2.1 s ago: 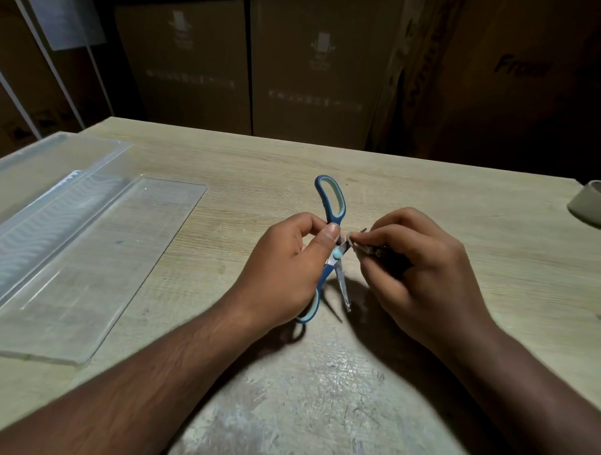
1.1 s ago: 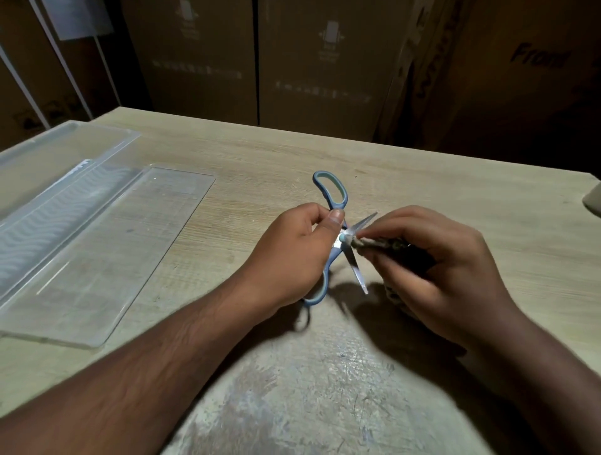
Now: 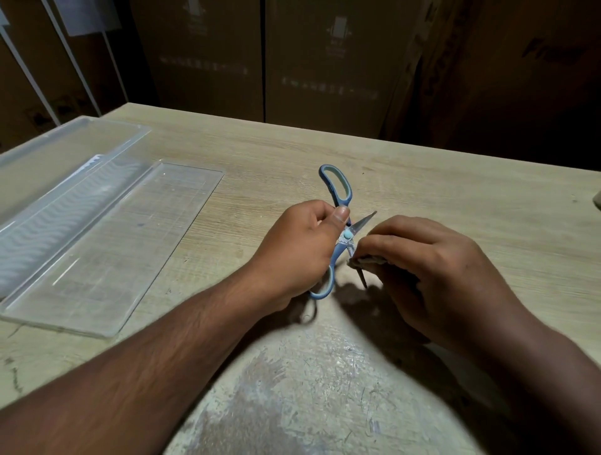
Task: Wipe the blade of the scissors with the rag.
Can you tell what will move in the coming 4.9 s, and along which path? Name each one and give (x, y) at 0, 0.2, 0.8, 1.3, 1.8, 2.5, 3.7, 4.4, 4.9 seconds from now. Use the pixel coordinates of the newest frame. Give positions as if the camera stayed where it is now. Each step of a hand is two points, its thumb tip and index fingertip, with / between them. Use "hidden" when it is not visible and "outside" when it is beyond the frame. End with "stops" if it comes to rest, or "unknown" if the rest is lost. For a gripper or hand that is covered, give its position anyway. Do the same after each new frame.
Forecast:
grey crumpled rag: (376, 263) (373, 255) (402, 256) (397, 257) (391, 263) (396, 261) (405, 258) (379, 267) (380, 262)
left hand: (348, 201)/(351, 229) (348, 206)/(352, 233) (353, 202)/(355, 231) (356, 210)/(355, 224) (352, 208)/(353, 233) (358, 210)/(357, 239) (363, 211)/(357, 245) (350, 207)/(355, 237) (352, 210)/(356, 239)
right hand: (374, 256)/(355, 246) (372, 243)/(356, 234) (377, 248)/(371, 235) (375, 255)/(362, 235) (374, 259)/(357, 240) (375, 259)/(360, 242) (376, 257)/(362, 234) (372, 261)/(355, 248) (377, 254)/(356, 242)

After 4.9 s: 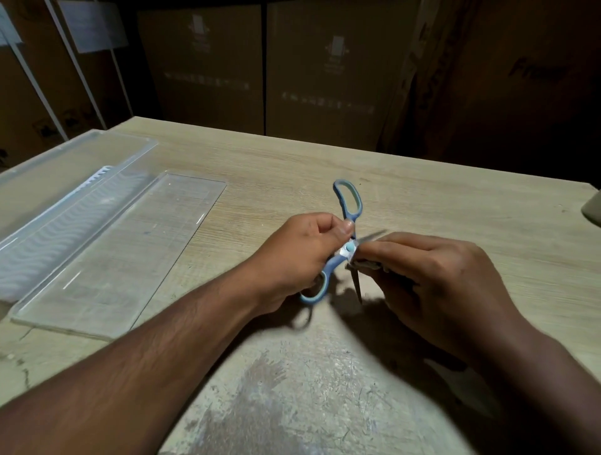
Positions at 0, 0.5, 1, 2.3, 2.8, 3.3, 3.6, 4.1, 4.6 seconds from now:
grey crumpled rag: (376, 267) (379, 271) (377, 276) (400, 268) (385, 261) (383, 265) (385, 275) (418, 276) (393, 266)
left hand: (349, 218)/(354, 246) (359, 225)/(359, 253) (354, 223)/(356, 250) (360, 223)/(363, 238) (352, 216)/(361, 232) (351, 218)/(362, 233) stops
right hand: (373, 260)/(353, 249) (375, 265)/(356, 251) (371, 272)/(354, 258) (376, 270)/(361, 250) (366, 263)/(359, 241) (370, 264)/(357, 245) (370, 273)/(353, 253) (393, 256)/(384, 243) (370, 265)/(358, 246)

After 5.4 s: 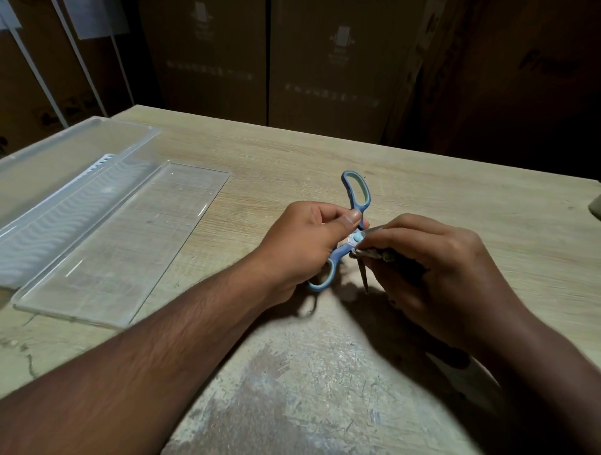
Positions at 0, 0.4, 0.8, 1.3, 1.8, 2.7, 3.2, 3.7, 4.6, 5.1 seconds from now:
blue-handled scissors: (357, 238) (346, 222) (362, 235) (359, 239) (345, 225) (337, 211) (360, 225) (336, 208) (356, 233) (366, 236)
grey crumpled rag: (389, 258) (421, 274) (400, 262) (406, 265) (393, 290) (402, 286) (406, 280) (405, 290) (381, 261) (402, 251)
left hand: (356, 214)/(366, 230) (343, 198)/(355, 216) (369, 205)/(367, 230) (367, 212)/(354, 219) (347, 202)/(342, 207) (334, 190)/(338, 202) (357, 201)/(362, 216) (328, 187)/(337, 203) (353, 202)/(356, 217) (362, 207)/(364, 217)
right hand: (374, 260)/(361, 242) (393, 243)/(385, 229) (380, 262)/(367, 242) (384, 269)/(371, 253) (374, 296)/(358, 284) (380, 288)/(371, 282) (379, 248)/(377, 237) (384, 260)/(379, 255) (364, 263)/(365, 247) (379, 249)/(392, 249)

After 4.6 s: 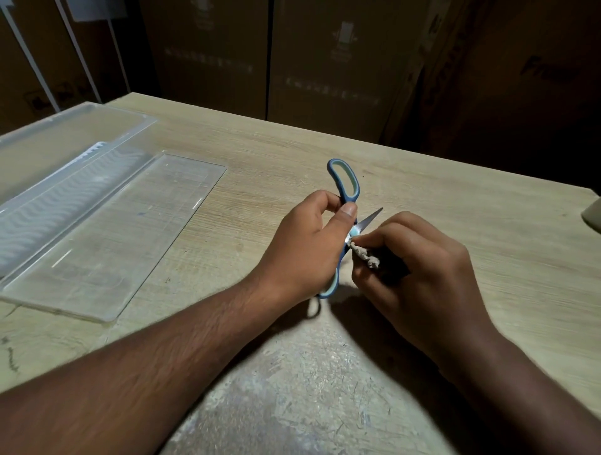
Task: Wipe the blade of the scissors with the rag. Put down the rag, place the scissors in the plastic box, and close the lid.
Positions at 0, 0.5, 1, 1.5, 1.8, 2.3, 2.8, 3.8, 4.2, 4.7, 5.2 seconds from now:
blue-handled scissors: (353, 233) (363, 236) (354, 230) (358, 236) (357, 238) (355, 232) (352, 228) (351, 225) (338, 214) (334, 207) (351, 227)
grey crumpled rag: (377, 262) (399, 252) (386, 267) (392, 256) (391, 253) (371, 264) (372, 256) (410, 248) (386, 266) (421, 281) (419, 293)
left hand: (351, 201)/(354, 216) (360, 206)/(362, 217) (342, 201)/(351, 218) (356, 204)/(363, 228) (353, 204)/(358, 225) (352, 200)/(357, 224) (349, 198)/(356, 223) (338, 190)/(348, 214) (326, 181)/(339, 205) (320, 179)/(340, 202) (347, 195)/(347, 221)
right hand: (361, 264)/(362, 247) (375, 249)/(389, 250) (367, 258)/(364, 245) (373, 246)/(372, 231) (363, 248)/(368, 256) (353, 262)/(352, 247) (356, 256)/(361, 253) (388, 241)/(388, 238) (369, 265)/(360, 251) (394, 229)/(387, 219) (424, 314)/(425, 287)

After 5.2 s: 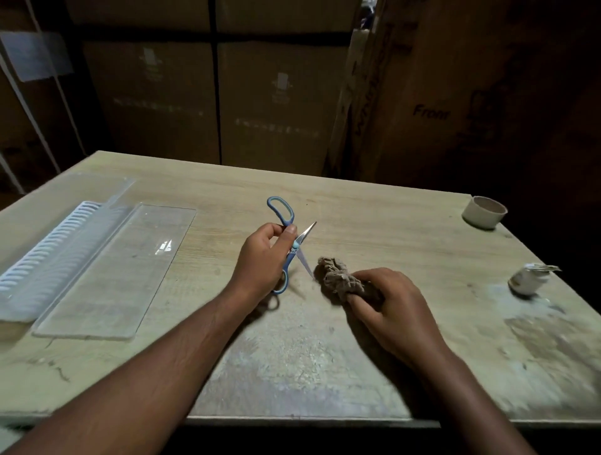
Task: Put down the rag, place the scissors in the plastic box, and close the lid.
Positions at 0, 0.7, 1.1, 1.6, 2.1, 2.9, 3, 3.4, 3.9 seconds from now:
blue-handled scissors: (295, 246) (318, 250) (313, 254) (276, 252) (210, 229) (62, 238) (60, 243) (54, 248) (46, 255)
grey crumpled rag: (346, 283) (450, 281) stops
clear plastic lid: (122, 266) (122, 266) (122, 266) (122, 266) (122, 266) (122, 266) (122, 266) (121, 265) (122, 175)
left hand: (291, 225)/(294, 242) (307, 227)/(314, 248) (280, 241)/(288, 254) (246, 271)/(245, 266) (205, 257)/(206, 246) (68, 247)/(43, 248) (61, 244)/(36, 243) (41, 243)/(88, 219) (58, 195)/(58, 187)
right hand: (352, 298)/(351, 280) (419, 291)/(427, 289) (329, 299)/(320, 311) (274, 286)/(284, 275) (212, 283)/(214, 251) (161, 301)/(155, 295) (121, 320)/(128, 302) (120, 305)/(134, 305) (150, 206)/(172, 169)

